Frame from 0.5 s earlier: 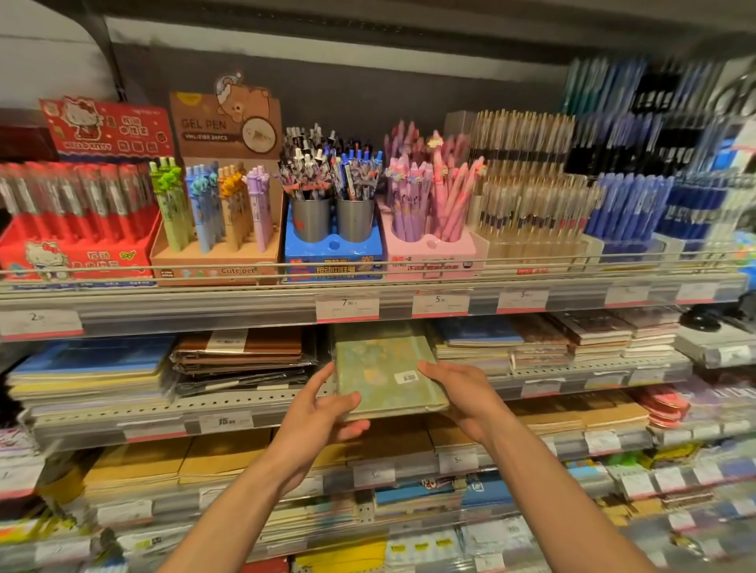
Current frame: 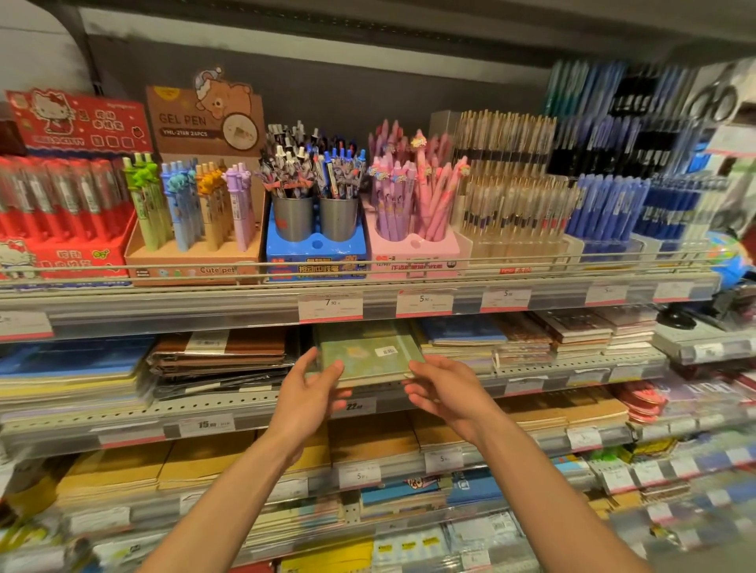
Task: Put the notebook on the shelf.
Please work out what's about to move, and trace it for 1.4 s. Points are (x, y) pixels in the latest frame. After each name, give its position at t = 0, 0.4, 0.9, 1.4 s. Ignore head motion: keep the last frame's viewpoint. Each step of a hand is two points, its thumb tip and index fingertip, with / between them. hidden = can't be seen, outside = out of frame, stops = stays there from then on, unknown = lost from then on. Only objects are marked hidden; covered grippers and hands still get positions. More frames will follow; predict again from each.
green patterned notebook: (370, 360) (368, 352) (361, 336) (361, 334)
left hand: (343, 363)/(318, 344) (347, 370)/(331, 343) (337, 351)/(322, 334) (335, 345)/(328, 348)
right hand: (408, 366)/(413, 358) (398, 365)/(414, 339) (386, 342)/(399, 324) (387, 337)/(399, 324)

